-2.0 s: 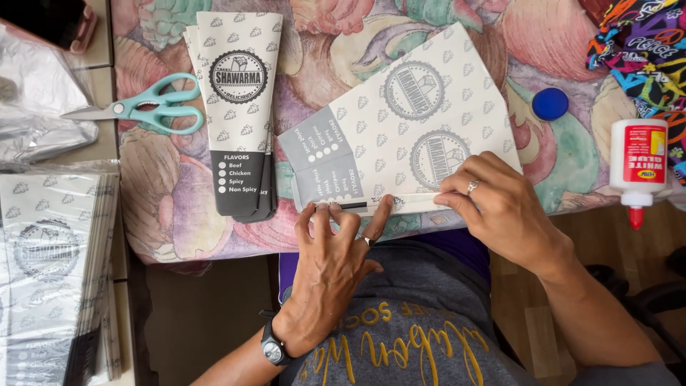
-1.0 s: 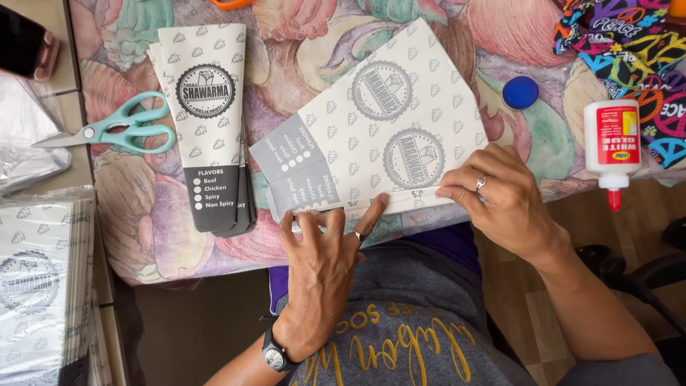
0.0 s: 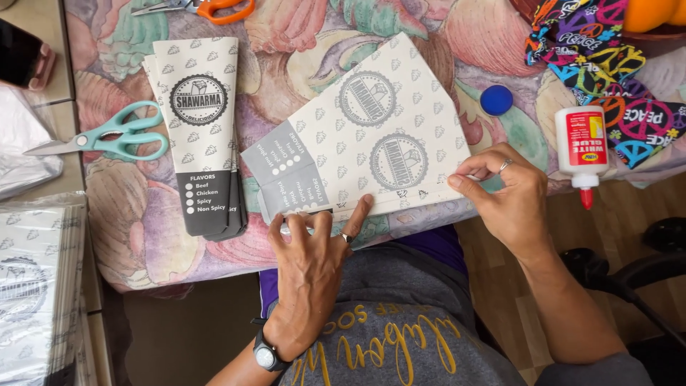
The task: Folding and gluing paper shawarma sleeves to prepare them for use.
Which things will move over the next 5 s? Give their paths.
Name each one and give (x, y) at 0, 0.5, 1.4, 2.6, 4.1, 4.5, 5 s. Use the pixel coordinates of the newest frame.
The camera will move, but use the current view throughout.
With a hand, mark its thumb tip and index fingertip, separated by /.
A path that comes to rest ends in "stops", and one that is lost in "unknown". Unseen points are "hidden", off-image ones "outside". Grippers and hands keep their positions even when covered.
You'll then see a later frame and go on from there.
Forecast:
blue bottle cap: (496, 100) (496, 100) (441, 190) (466, 181) (343, 205) (261, 212) (242, 209)
left hand: (330, 230)/(371, 196) (330, 232)/(372, 195) (326, 230)/(370, 194) (324, 235)/(367, 195) (350, 217)/(337, 205) (275, 218)/(259, 211) (264, 217)/(246, 208)
right hand: (450, 175)/(461, 175) (491, 137)/(501, 123) (427, 206)/(427, 186) (449, 194)/(449, 174) (359, 209)/(357, 203) (358, 207)/(356, 202) (356, 202)/(354, 204)

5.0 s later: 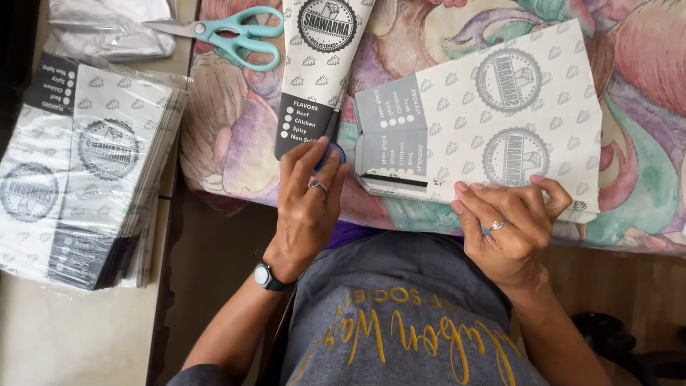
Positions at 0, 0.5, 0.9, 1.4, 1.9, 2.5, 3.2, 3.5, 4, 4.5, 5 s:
blue bottle cap: (332, 157) (341, 153) (340, 134) (343, 140) stops
printed paper shawarma sleeve: (482, 129) (483, 132) (483, 132) (479, 140) (476, 143) (481, 138) (488, 104) (490, 118) (509, 129) (500, 140) (499, 148)
left hand: (357, 172)/(349, 157) (356, 164)/(349, 152) (329, 167)/(353, 145) (366, 176)/(357, 199) (379, 169)/(360, 189) (390, 198)/(385, 178) (390, 187)/(388, 154) (388, 186)/(388, 157) (415, 210)/(412, 179) (414, 191)/(404, 183) (410, 189)/(398, 198)
right hand: (457, 191)/(456, 192) (450, 196)/(456, 192) (448, 201)/(454, 191) (454, 196)/(457, 190) (448, 190)/(454, 191) (521, 201)/(528, 185) (632, 148)/(640, 156) (643, 158)/(644, 161) (681, 170)/(677, 172) (627, 168)/(635, 169) (501, 208)/(498, 208)

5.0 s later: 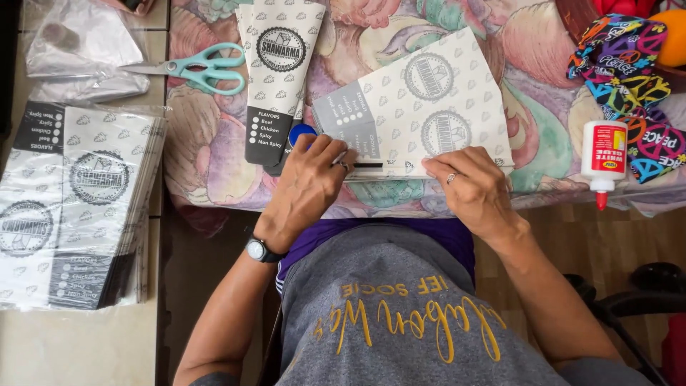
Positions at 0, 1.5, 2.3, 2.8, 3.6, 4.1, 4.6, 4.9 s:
printed paper shawarma sleeve: (416, 116) (416, 114) (414, 109) (405, 107) (415, 132) stops
left hand: (354, 161)/(346, 170) (360, 160)/(361, 162) (385, 184)/(381, 163) (395, 191)/(382, 154) (392, 186)/(380, 157) (356, 149)/(357, 153) (349, 148)/(359, 150) (355, 148)/(362, 150)
right hand: (429, 166)/(428, 166) (417, 163)/(418, 162) (396, 150)/(404, 158) (391, 58)/(390, 58) (394, 155)/(401, 157) (402, 153)/(405, 158) (486, 157)/(481, 156) (484, 155)/(484, 159)

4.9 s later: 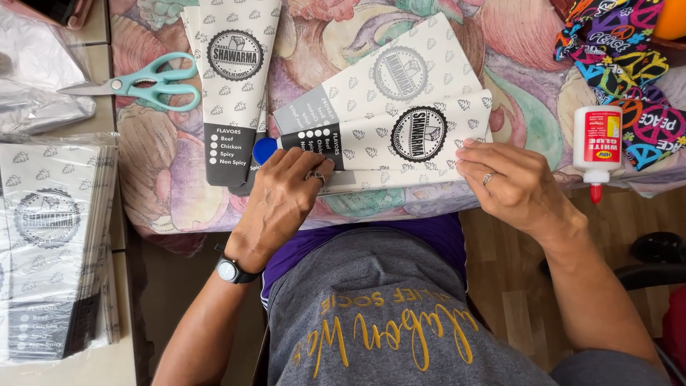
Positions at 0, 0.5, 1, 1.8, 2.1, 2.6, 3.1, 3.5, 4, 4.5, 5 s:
blue bottle cap: (265, 151) (265, 151) (265, 151) (247, 156) (340, 133) (308, 140) (501, 112) (502, 104) (502, 104) (493, 74) (443, 98)
left hand: (319, 164)/(327, 166) (329, 169)/(330, 182) (333, 177)/(339, 190) (368, 211)/(385, 179) (352, 193)/(376, 159) (353, 195)/(379, 166) (352, 190)/(382, 158) (386, 190)/(382, 154) (385, 182)/(399, 156) (368, 189)/(412, 163) (371, 187)/(411, 163)
right hand: (461, 160)/(461, 165) (457, 155)/(457, 160) (458, 167)/(440, 173) (261, 154)/(234, 140) (344, 145)/(327, 129) (313, 146)/(301, 133) (504, 125)/(501, 104) (459, 164)/(456, 165) (458, 161)/(455, 164) (475, 95)/(487, 74) (439, 117)/(431, 102)

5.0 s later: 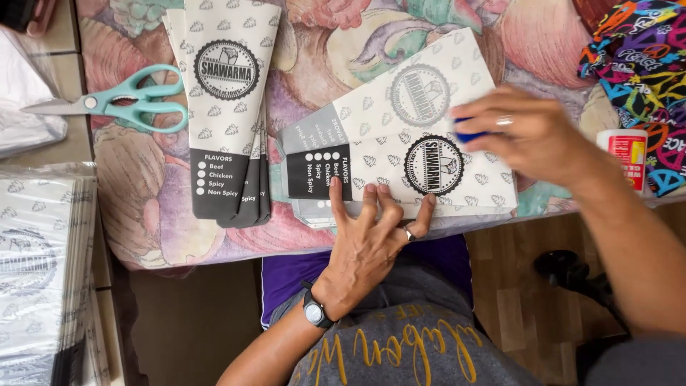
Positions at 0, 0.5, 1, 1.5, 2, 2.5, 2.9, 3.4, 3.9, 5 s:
blue bottle cap: (469, 131) (307, 163) (530, 119) (524, 138) (529, 137) (530, 135) (529, 135) (529, 135) (530, 133) (525, 136)
printed paper shawarma sleeve: (405, 169) (402, 189) (401, 176) (399, 179) (218, 98) (223, 107) (210, 100) (216, 99) (226, 118) (224, 123)
left hand: (386, 221)/(431, 200) (385, 222)/(428, 202) (389, 226)/(430, 201) (387, 207)/(432, 200) (179, 129)/(203, 116) (269, 147)/(214, 136) (234, 138)/(190, 109) (241, 134)/(201, 122) (259, 136)/(217, 142) (260, 139)/(193, 125)
right hand: (462, 149)/(455, 134) (315, 177)/(313, 167) (509, 132)/(515, 117) (517, 141)/(521, 127) (519, 142)/(527, 128) (522, 141)/(528, 127) (520, 141)/(527, 128) (520, 141)/(527, 128) (519, 142)/(535, 125) (515, 143)/(526, 130)

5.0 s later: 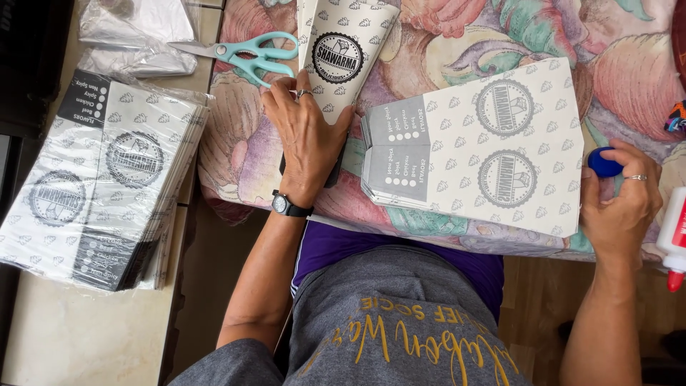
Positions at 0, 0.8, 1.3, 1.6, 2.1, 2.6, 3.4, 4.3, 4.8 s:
stack of flat shawarma sleeve sheets: (477, 146) (477, 146) (477, 146) (477, 146) (491, 140) stops
left hand: (352, 107)/(302, 79) (351, 106)/(300, 79) (356, 117)/(315, 113) (356, 115)/(319, 113) (396, 204)/(384, 140) (394, 204)/(382, 136) (400, 204)/(382, 159) (402, 198)/(389, 140) (401, 198)/(388, 169)
right hand: (593, 167)/(608, 156) (593, 167)/(607, 155) (596, 164)/(616, 152) (618, 163)/(644, 160) (539, 239)/(582, 197) (544, 231)/(587, 194) (537, 226)/(589, 187) (550, 225)/(586, 211) (550, 230)/(582, 200)

